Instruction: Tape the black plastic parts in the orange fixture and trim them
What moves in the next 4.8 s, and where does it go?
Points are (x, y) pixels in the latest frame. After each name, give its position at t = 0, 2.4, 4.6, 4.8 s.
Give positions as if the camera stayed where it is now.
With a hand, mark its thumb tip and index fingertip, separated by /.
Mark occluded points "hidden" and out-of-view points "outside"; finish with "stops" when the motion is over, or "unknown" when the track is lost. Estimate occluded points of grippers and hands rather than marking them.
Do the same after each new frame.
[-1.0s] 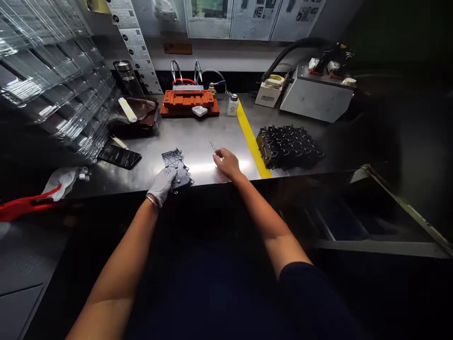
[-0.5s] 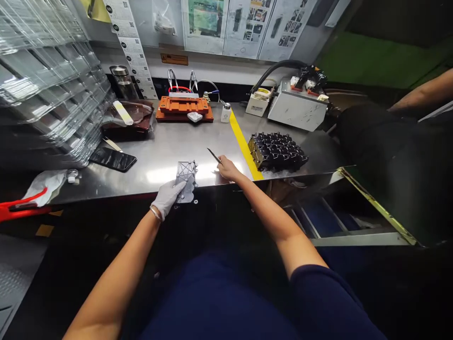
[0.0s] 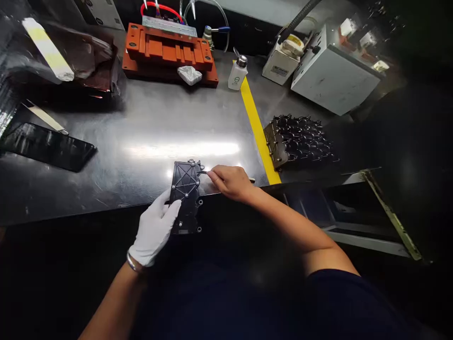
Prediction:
black ribbed plastic part: (186, 195) (140, 285) (164, 255) (165, 262)
slim metal trimming knife: (225, 176) (226, 264) (209, 277) (205, 263)
left hand: (182, 200)/(175, 187) (174, 285)/(171, 273) (162, 250)/(163, 239) (165, 258)/(166, 242)
right hand: (208, 173)/(211, 177) (205, 274)/(200, 243) (196, 296)/(199, 291) (192, 279)/(194, 274)

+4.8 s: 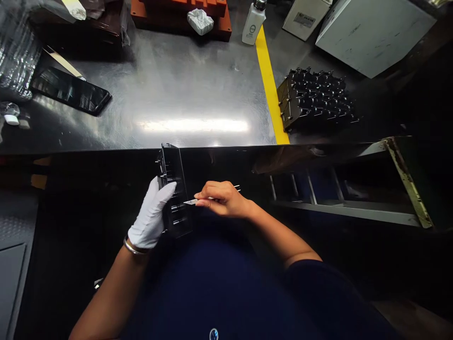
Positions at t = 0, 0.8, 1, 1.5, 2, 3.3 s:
black ribbed plastic part: (175, 190) (167, 215) (165, 222) (165, 233) (176, 231) (182, 188)
slim metal trimming knife: (210, 196) (220, 166) (226, 177) (220, 174) (232, 181) (231, 178)
right hand: (198, 205)/(200, 205) (211, 165)/(210, 164) (214, 190)/(211, 187) (211, 180)/(205, 177) (213, 193)/(223, 196) (206, 192)/(214, 183)

